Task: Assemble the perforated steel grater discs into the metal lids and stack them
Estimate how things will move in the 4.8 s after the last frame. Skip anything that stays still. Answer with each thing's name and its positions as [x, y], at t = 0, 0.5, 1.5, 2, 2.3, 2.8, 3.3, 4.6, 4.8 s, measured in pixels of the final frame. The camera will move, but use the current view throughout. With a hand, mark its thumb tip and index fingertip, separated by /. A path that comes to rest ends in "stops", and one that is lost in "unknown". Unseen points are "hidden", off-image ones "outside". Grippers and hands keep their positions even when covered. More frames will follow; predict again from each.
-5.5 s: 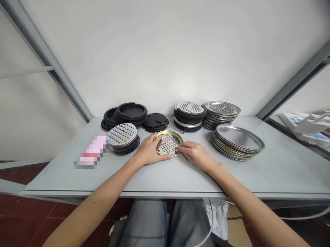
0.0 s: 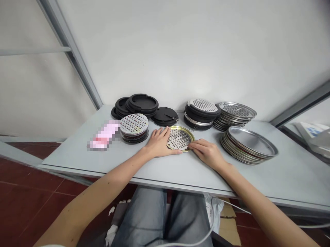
left hand: [182, 153]/[171, 128] [181, 154]/[172, 127] [181, 157]/[179, 133] [181, 157]/[180, 134] [180, 147]/[176, 133] [176, 147]/[176, 133] [175, 147]/[176, 133] [175, 147]/[178, 135] [175, 148]/[180, 136]
right hand: [193, 148]/[187, 146] [193, 148]/[187, 147] [190, 152]/[186, 153] [188, 152]/[185, 152] [186, 149]/[183, 149] [186, 148]/[183, 150] [189, 146]/[185, 148] stops

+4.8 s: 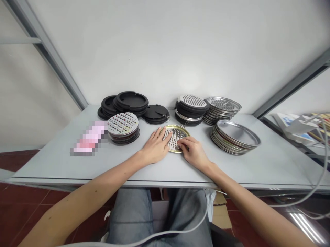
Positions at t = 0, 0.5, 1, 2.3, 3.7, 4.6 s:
left hand: [167, 146]/[171, 133] [168, 143]/[166, 130] [171, 141]/[165, 128] unknown
right hand: [181, 144]/[177, 144] [180, 146]/[177, 146] [179, 142]/[175, 143] [177, 144]/[173, 148] [196, 132]/[191, 128] [175, 141]/[168, 132]

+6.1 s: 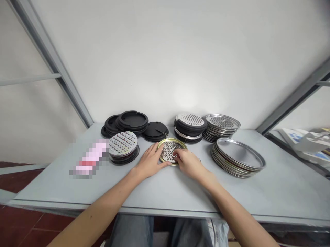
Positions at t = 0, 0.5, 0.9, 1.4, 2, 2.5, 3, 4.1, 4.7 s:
perforated steel grater disc: [172, 152] [170, 151] [171, 151] [172, 149] [171, 148] [172, 150] [173, 148] [135, 131] [120, 138]
left hand: [170, 163]/[166, 144] [170, 161]/[166, 144] [174, 160]/[175, 156] [171, 157]/[172, 157] [173, 165]/[167, 140] [172, 168]/[164, 139] [169, 169]/[167, 141] [118, 139]/[122, 135] [111, 147]/[118, 144]
right hand: [178, 157]/[175, 156] [179, 156]/[174, 153] [179, 154]/[174, 154] [179, 157]/[174, 146] [180, 152]/[174, 150] [183, 156]/[175, 155] [185, 147]/[183, 145] [192, 137]/[187, 137] [185, 141]/[182, 143]

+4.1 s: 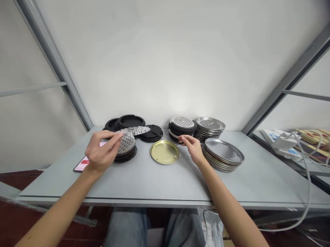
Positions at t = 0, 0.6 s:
perforated steel grater disc: [133, 131] [120, 138]
left hand: [119, 138]/[123, 133] [111, 146]/[118, 143]
right hand: [182, 137]/[179, 137] [177, 141]/[175, 143]

